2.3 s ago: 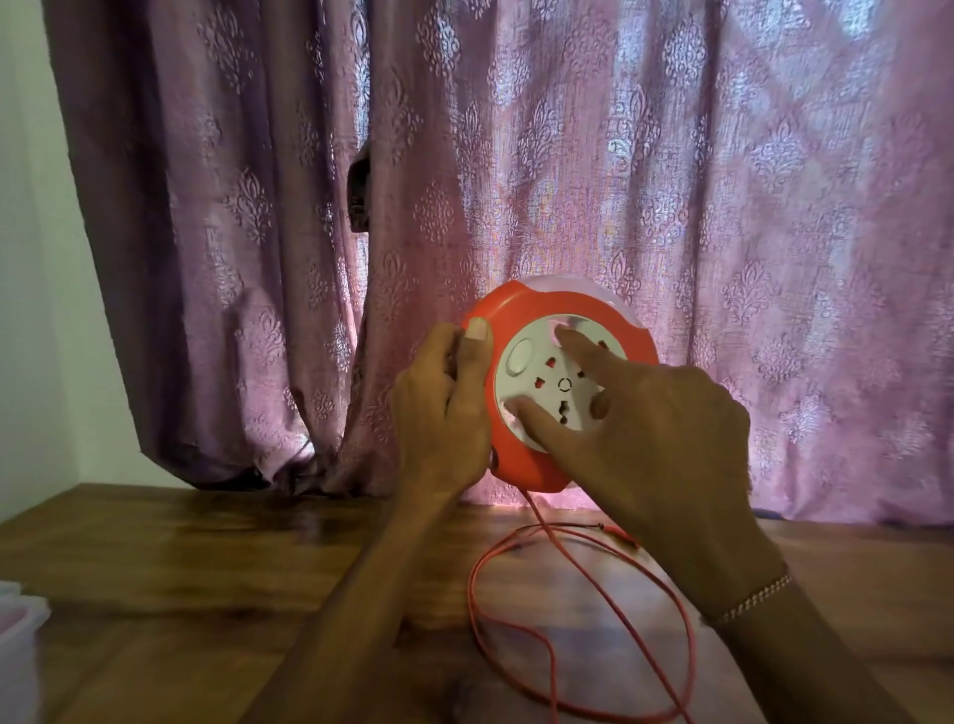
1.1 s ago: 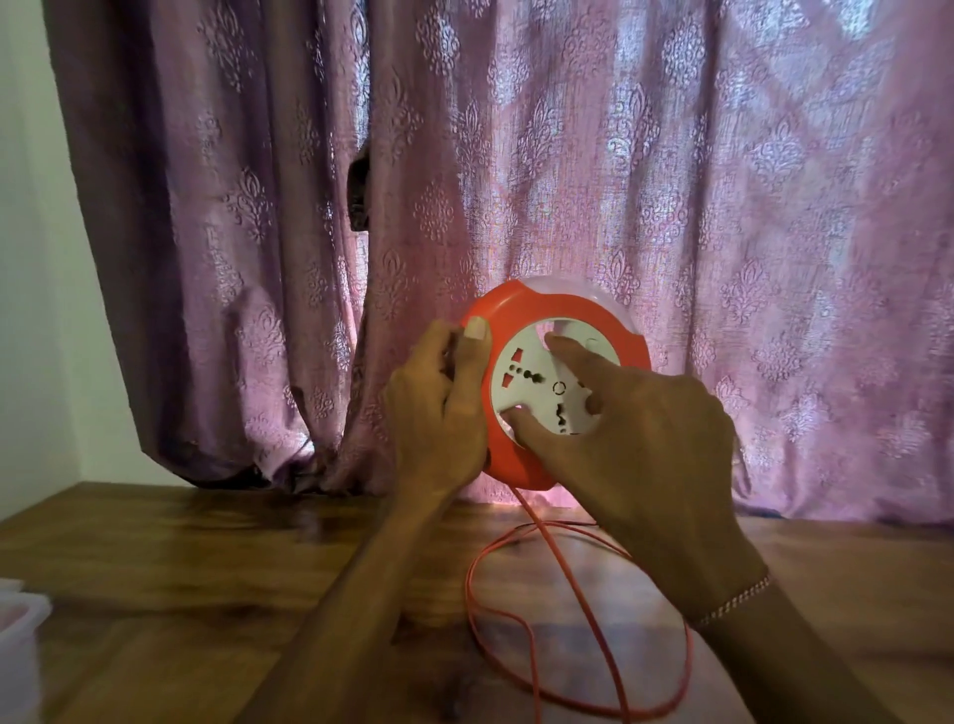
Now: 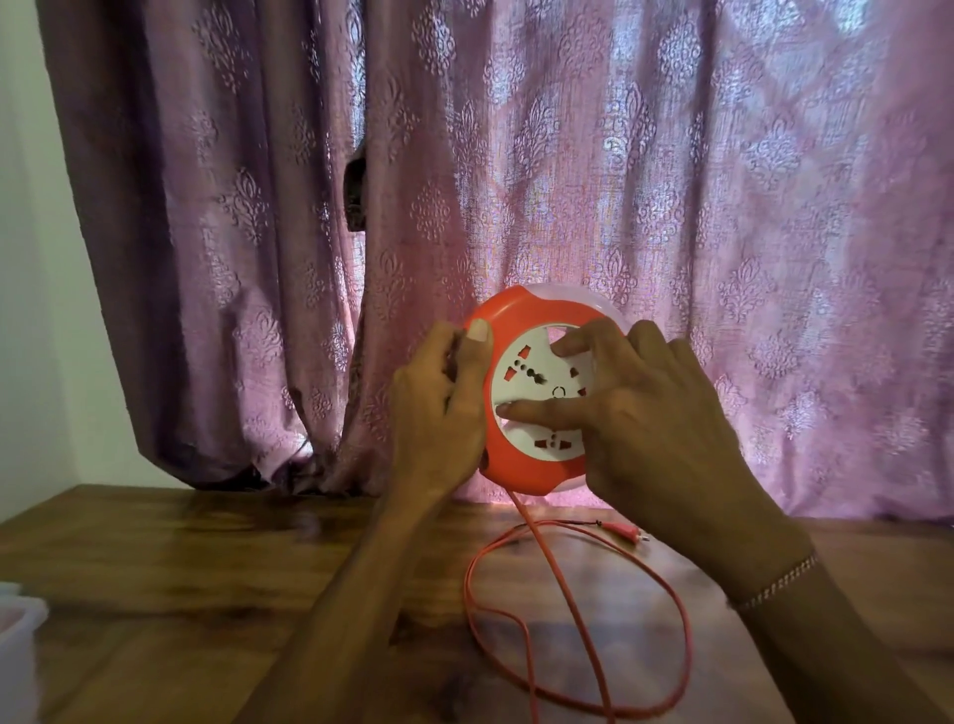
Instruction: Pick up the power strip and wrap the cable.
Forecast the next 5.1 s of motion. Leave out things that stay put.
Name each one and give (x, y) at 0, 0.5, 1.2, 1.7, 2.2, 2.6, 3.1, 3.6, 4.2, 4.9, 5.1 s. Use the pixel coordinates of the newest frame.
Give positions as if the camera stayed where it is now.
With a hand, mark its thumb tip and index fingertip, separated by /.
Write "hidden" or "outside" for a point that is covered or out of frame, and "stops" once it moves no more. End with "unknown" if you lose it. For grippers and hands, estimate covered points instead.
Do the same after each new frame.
orange and white power strip reel: (558, 390) (556, 379) (552, 382) (562, 384) (543, 369) (554, 381) (561, 378) (552, 374) (564, 380) stops
left hand: (477, 320)/(476, 370) (470, 312)/(469, 367) (469, 314)/(470, 367) (473, 316)/(474, 372) (451, 310)/(468, 357) (465, 316)/(467, 369) (467, 315)/(474, 371) (460, 316)/(471, 357) (476, 314)/(480, 369) stops
right hand: (573, 441)/(511, 394) (507, 383)/(557, 319) (573, 407)/(509, 387) (509, 386)/(559, 325) (577, 418)/(501, 374) (582, 414)/(505, 375) (519, 368)/(568, 332) (559, 420)/(504, 369) (522, 374)/(576, 336) (555, 417)/(516, 351) (514, 380)/(570, 323)

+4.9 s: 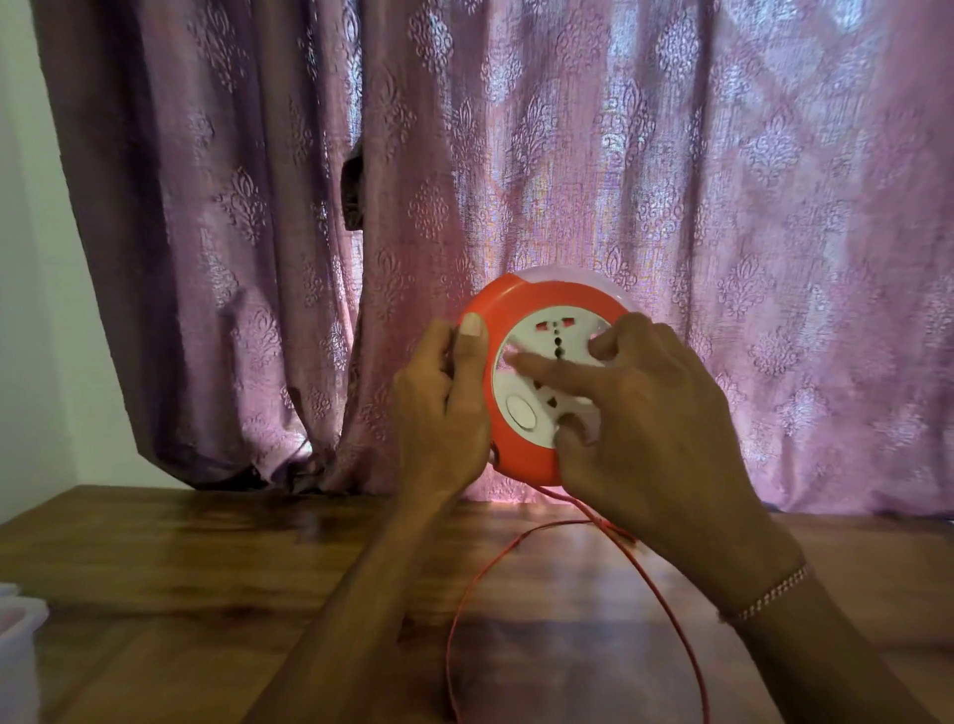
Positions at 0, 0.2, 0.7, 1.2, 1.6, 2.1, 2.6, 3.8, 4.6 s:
left hand: (467, 313)/(472, 369) (473, 311)/(472, 368) (456, 310)/(470, 345) (465, 312)/(468, 368) (457, 311)/(474, 358) (449, 305)/(457, 356) (471, 311)/(473, 369) (458, 310)/(469, 361) (453, 307)/(461, 354)
right hand: (554, 415)/(514, 349) (513, 378)/(568, 320) (572, 398)/(514, 377) (560, 416)/(513, 355) (515, 375)/(564, 318) (581, 400)/(506, 377) (518, 370)/(566, 321) (510, 376)/(554, 306) (582, 418)/(505, 374)

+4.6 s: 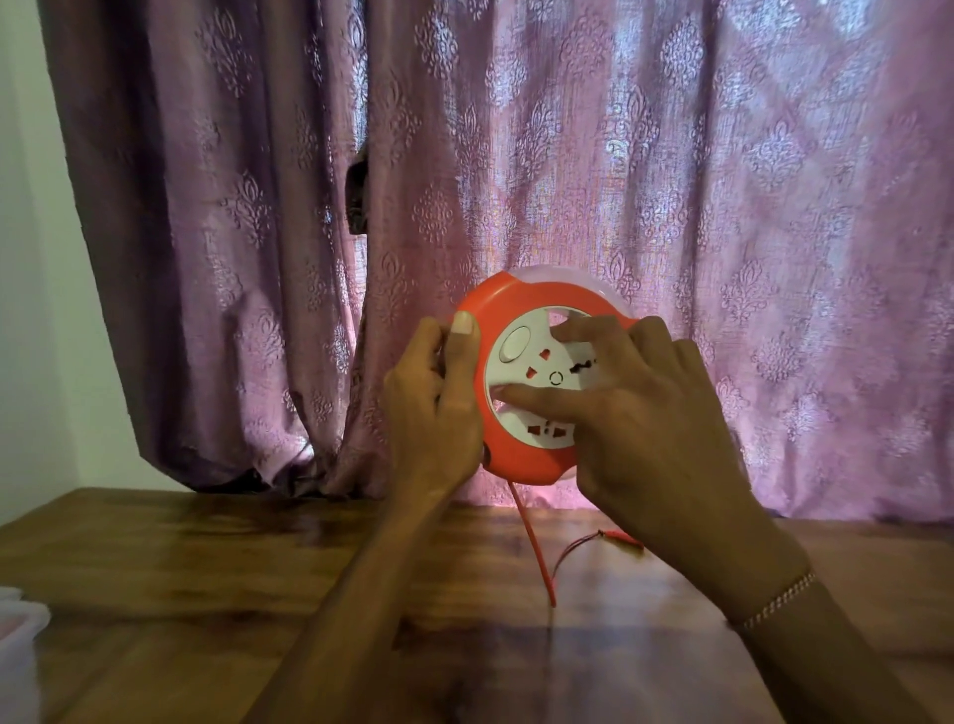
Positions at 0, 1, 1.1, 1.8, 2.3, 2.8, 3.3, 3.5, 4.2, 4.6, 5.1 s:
orange and white power strip reel: (555, 376) (555, 374) (558, 377) (566, 381) (554, 371) (560, 374) (556, 375) (557, 374) (574, 385) (572, 372) (508, 401)
left hand: (458, 312)/(465, 358) (463, 312)/(469, 360) (468, 313)/(472, 364) (475, 317)/(476, 365) (460, 313)/(469, 351) (468, 312)/(472, 368) (466, 313)/(471, 367) (464, 313)/(471, 367) (485, 321)/(485, 373) (475, 308)/(482, 364) (392, 327)/(432, 366)
right hand: (587, 423)/(509, 379) (582, 427)/(518, 398) (584, 424)/(519, 398) (514, 389)/(564, 323) (588, 412)/(510, 391) (545, 409)/(531, 328) (565, 372)/(550, 355) (600, 422)/(516, 394) (556, 428)/(546, 340) (553, 404)/(567, 308) (527, 392)/(532, 358)

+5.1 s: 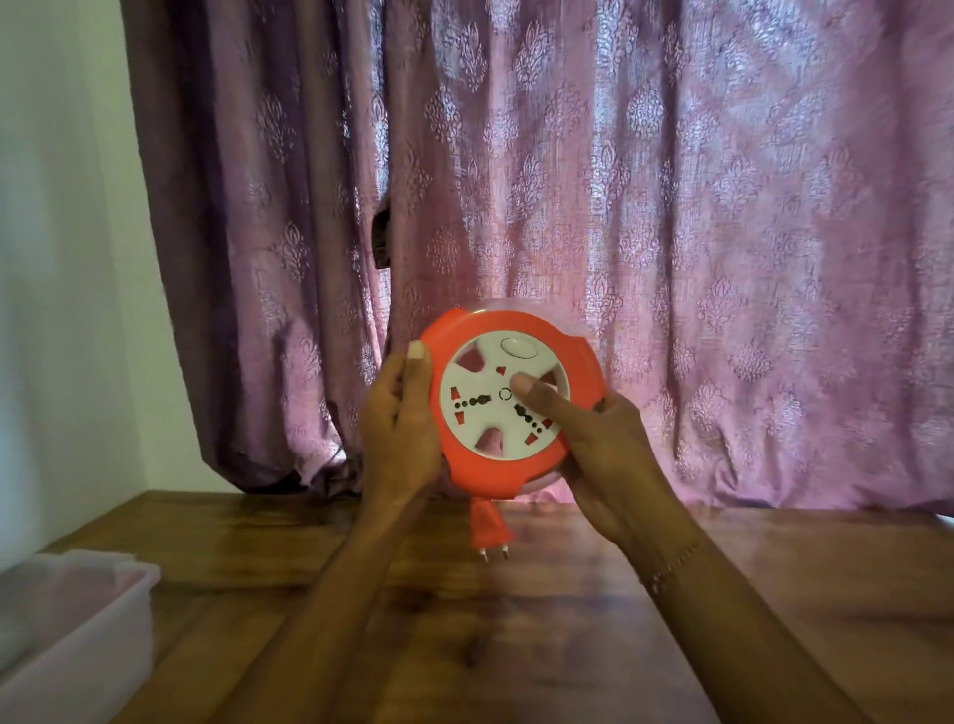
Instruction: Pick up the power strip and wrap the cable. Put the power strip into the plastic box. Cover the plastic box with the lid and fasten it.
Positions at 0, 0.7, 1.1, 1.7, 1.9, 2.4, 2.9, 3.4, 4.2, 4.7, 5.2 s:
orange and white power strip reel: (507, 397) (181, 488) (196, 504) (497, 474) (571, 466) (552, 489) (526, 587) (522, 589) hidden hidden (520, 584)
clear plastic box with red latches: (72, 639) outside (31, 701) (441, 598) (523, 597) (543, 606) (543, 602) (544, 602) (532, 598) stops
clear plastic lid: hidden (21, 681) (21, 681) (21, 681) (21, 681) (21, 681) (21, 681) (21, 681) outside outside outside
left hand: (419, 344)/(450, 373) (88, 621)/(11, 610) (143, 652)/(64, 693) (482, 627)/(414, 629) (562, 629)/(496, 617) (490, 634)/(457, 522) (493, 642)/(442, 515) (496, 644)/(448, 517) outside outside outside
right hand: (518, 389)/(525, 365) (209, 452)/(236, 447) (222, 461)/(243, 462) (507, 438)/(508, 442) (575, 431)/(574, 434) (552, 447)/(553, 446) (517, 549)/(534, 555) (513, 546)/(573, 568) outside outside (265, 383)/(211, 445)

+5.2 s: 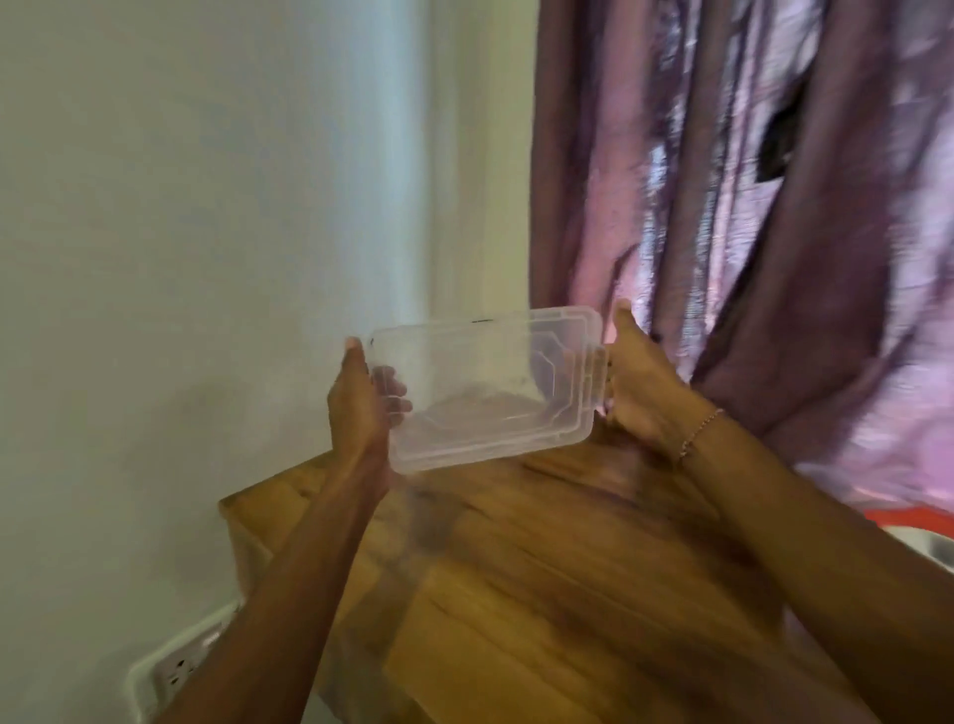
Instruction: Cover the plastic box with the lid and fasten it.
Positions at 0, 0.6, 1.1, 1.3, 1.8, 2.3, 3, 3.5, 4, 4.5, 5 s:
orange and white power strip reel: (917, 537) (917, 537) (917, 537) (917, 537) (917, 537) (917, 537) (917, 537) (917, 537) (713, 512) (389, 470) (309, 457)
clear plastic box with red latches: (879, 552) (879, 552) (879, 552) (879, 552) (879, 552) outside outside outside (729, 546) (405, 490) (327, 475)
clear plastic lid: (489, 388) outside outside outside outside outside outside outside (787, 484) (398, 437) (310, 429)
left hand: (346, 344)/(393, 371) (769, 405)/(787, 408) (800, 471)/(823, 482) (792, 487)/(815, 501) (799, 475)/(790, 473) (798, 466)/(755, 452) (800, 511)/(765, 468) (792, 508)/(796, 464) (687, 475)/(630, 450) (391, 496)/(320, 430) (323, 477)/(201, 441)
right hand: (623, 302)/(567, 352) outside outside outside outside outside outside outside (811, 476)/(842, 459) (426, 437)/(485, 405) (364, 412)/(424, 393)

